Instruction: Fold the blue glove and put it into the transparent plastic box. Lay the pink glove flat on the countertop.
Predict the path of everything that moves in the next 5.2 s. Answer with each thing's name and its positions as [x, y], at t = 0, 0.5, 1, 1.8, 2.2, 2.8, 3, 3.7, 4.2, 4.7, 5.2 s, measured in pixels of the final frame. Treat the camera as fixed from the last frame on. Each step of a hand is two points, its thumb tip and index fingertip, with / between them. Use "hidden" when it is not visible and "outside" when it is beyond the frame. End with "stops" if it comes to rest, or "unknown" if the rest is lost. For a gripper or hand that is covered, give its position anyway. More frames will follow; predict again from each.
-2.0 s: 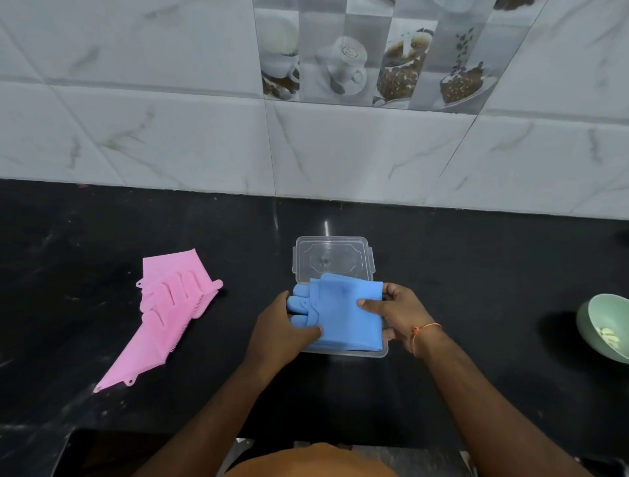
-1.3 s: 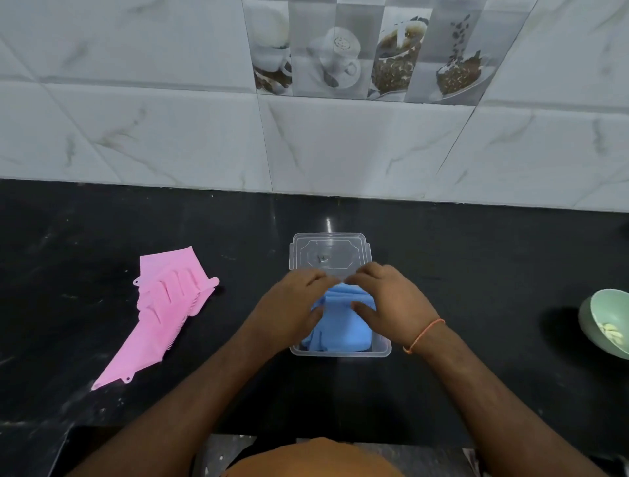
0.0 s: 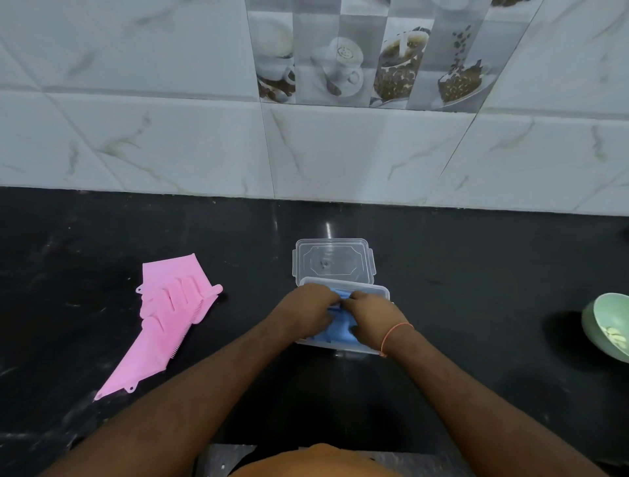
blue rubber glove: [339, 321] [338, 317] [355, 332] [384, 339] [394, 337] stops
transparent plastic box: [342, 319] [341, 318] [360, 333] [392, 337] [402, 336] stops
pink rubber glove: [159, 333] [159, 333] [159, 333] [159, 333] [159, 333] [169, 308] [160, 315] [229, 315] [257, 343] [267, 357] [281, 350]
left hand: [327, 311]/[333, 307] [324, 336]/[323, 356] [329, 319]/[326, 331] [356, 311]/[350, 292] [273, 314]/[273, 279] [170, 317]/[170, 303] [169, 300]/[178, 297] [228, 281]/[238, 264] [262, 315]/[259, 294] [287, 345]/[289, 311] [302, 337]/[307, 305]
right hand: [355, 322]/[341, 304] [361, 292]/[353, 271] [378, 310]/[384, 304] [390, 311]/[406, 281] [272, 317]/[273, 285] [188, 325]/[194, 292] [179, 319]/[207, 270] [233, 317]/[240, 309] [274, 359]/[278, 350] [287, 362]/[291, 353] [301, 358]/[306, 349]

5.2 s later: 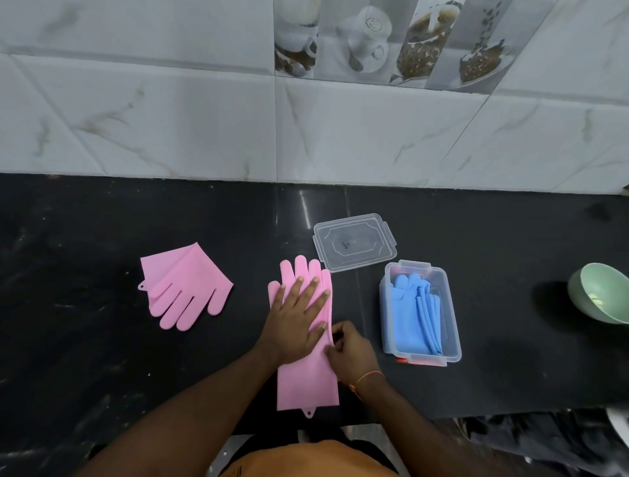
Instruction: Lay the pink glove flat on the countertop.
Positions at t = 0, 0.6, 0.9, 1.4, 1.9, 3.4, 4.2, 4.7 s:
pink rubber glove: [307, 336] [326, 333] [324, 333] [319, 329] stops
pink rubber glove: [185, 282] [185, 282] [185, 282] [185, 282] [178, 276] [233, 334] [234, 344] [235, 348]
left hand: [325, 322]/[325, 290] [345, 318]/[344, 286] [340, 321]/[338, 288] [265, 310]/[273, 274] [201, 290]/[202, 292] [242, 265]/[249, 259] [261, 329]/[255, 294] [263, 334]/[258, 298]
right hand: [326, 343]/[329, 334] [344, 339]/[351, 329] [341, 339]/[348, 328] [298, 334]/[301, 309] [231, 308]/[234, 279] [261, 344]/[262, 345] [261, 365]/[269, 368] [263, 374]/[273, 376]

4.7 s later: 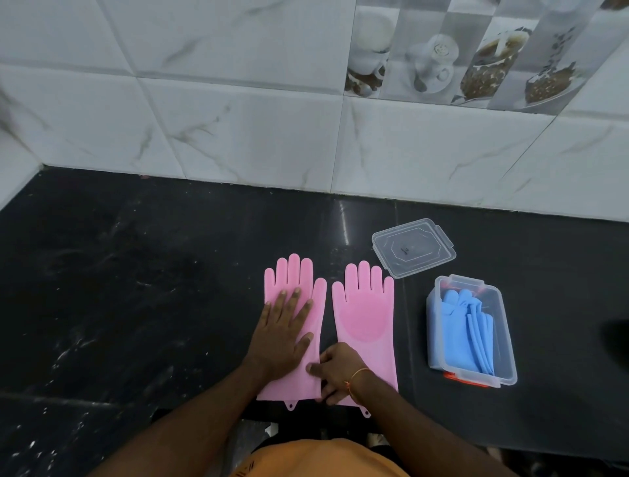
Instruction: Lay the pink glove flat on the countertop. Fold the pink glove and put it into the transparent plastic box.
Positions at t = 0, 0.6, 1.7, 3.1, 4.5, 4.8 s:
pink rubber glove: [366, 332] [366, 332] [335, 324] [292, 328] stops
left hand: [309, 330]/[307, 296] [341, 320]/[336, 293] [338, 273]/[332, 282] [271, 281]/[272, 283] [272, 343]/[262, 355] [276, 346]/[266, 354]
right hand: [308, 368]/[316, 372] [359, 357]/[364, 349] [339, 367]/[337, 369] [315, 295]/[321, 295] [316, 345]/[327, 351] [320, 340]/[329, 349]

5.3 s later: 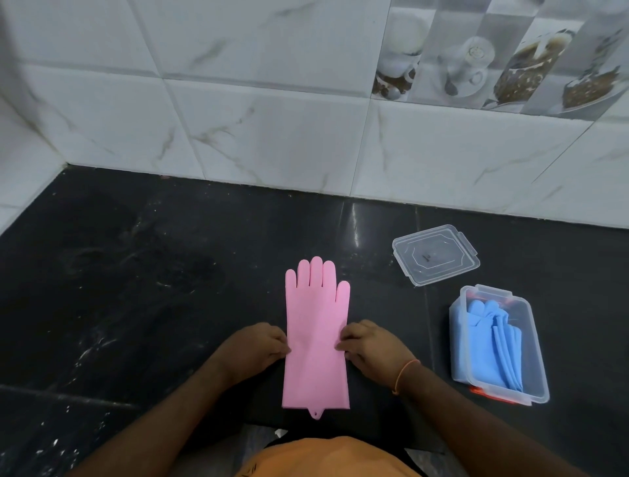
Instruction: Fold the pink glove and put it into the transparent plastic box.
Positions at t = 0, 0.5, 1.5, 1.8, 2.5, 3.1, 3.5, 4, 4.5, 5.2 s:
blue rubber glove: [493, 345] [493, 345] [493, 345] [493, 345] [493, 345] [493, 345] [493, 345] hidden hidden [483, 303]
pink rubber glove: [316, 334] [317, 334] [324, 312] [326, 315] [326, 314] [363, 308] [423, 312] [493, 344] [500, 343] [473, 323]
pink rubber glove: [316, 336] [317, 336] [324, 312] [326, 315] [327, 314] [365, 309] [429, 313] [501, 346] [507, 344] [477, 324]
left hand: [309, 324]/[311, 314] [338, 283]/[326, 273] [295, 320]/[293, 325] [300, 316]/[296, 314] [327, 307]/[317, 291] [367, 295]/[359, 287] [435, 301]/[416, 291] [519, 330]/[481, 318] [511, 316]/[486, 287] [491, 355]/[477, 343]
right hand: [347, 350]/[337, 341] [347, 361]/[337, 350] [343, 323]/[351, 337] [347, 321]/[360, 340] [341, 310]/[359, 308] [378, 303]/[380, 299] [451, 309]/[450, 308] [529, 345]/[532, 343] [533, 339]/[546, 314] [492, 348]/[489, 323]

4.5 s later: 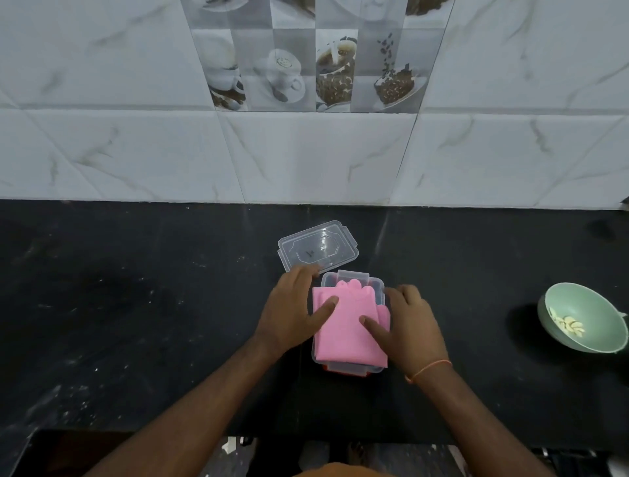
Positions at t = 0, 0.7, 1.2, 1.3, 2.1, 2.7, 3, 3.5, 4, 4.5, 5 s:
blue rubber glove: hidden [356, 290] [322, 292] [307, 298] [270, 326] [270, 326] [270, 326] [270, 326] [270, 326] hidden hidden
transparent plastic box: [351, 325] [351, 323] [336, 328] [327, 326] [302, 315] stops
transparent plastic lid: [317, 248] [317, 248] [317, 248] [317, 248] [317, 248] [318, 250] [312, 247] [307, 247] [298, 279] [300, 305] [300, 313]
pink rubber glove: [350, 325] [346, 310] [335, 331] [325, 331] [300, 315] stops
pink rubber glove: [350, 325] [346, 310] [335, 331] [325, 331] [300, 315] stops
left hand: [335, 297]/[322, 273] [341, 337]/[336, 328] [320, 333]/[310, 331] [314, 341]/[306, 340] [261, 284]/[271, 277] [279, 265]/[277, 265] [279, 265]/[278, 268] [262, 253]/[264, 243] [255, 275]/[243, 261] [262, 301]/[253, 286] [260, 311]/[251, 296]
right hand: [362, 316]/[383, 292] [345, 330]/[349, 307] [344, 330]/[327, 311] [332, 326]/[317, 312] [312, 288]/[304, 282] [349, 253]/[359, 247] [344, 246]/[350, 241] [356, 227]/[340, 231] [336, 267]/[331, 263] [339, 292]/[345, 301] [339, 305]/[340, 304]

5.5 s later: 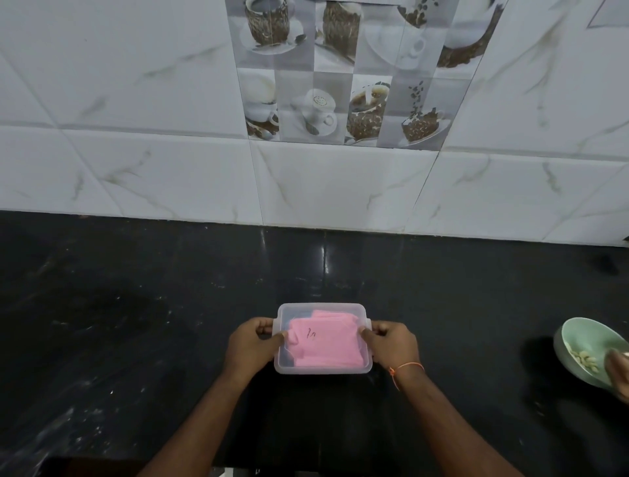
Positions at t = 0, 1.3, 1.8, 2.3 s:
left hand: [285, 334]/[279, 323] [281, 328]/[268, 311] [283, 328]/[265, 298] [299, 327]/[297, 297]
right hand: [362, 330]/[362, 328] [358, 333]/[355, 334] [359, 331]/[375, 306] [325, 327]/[329, 298]

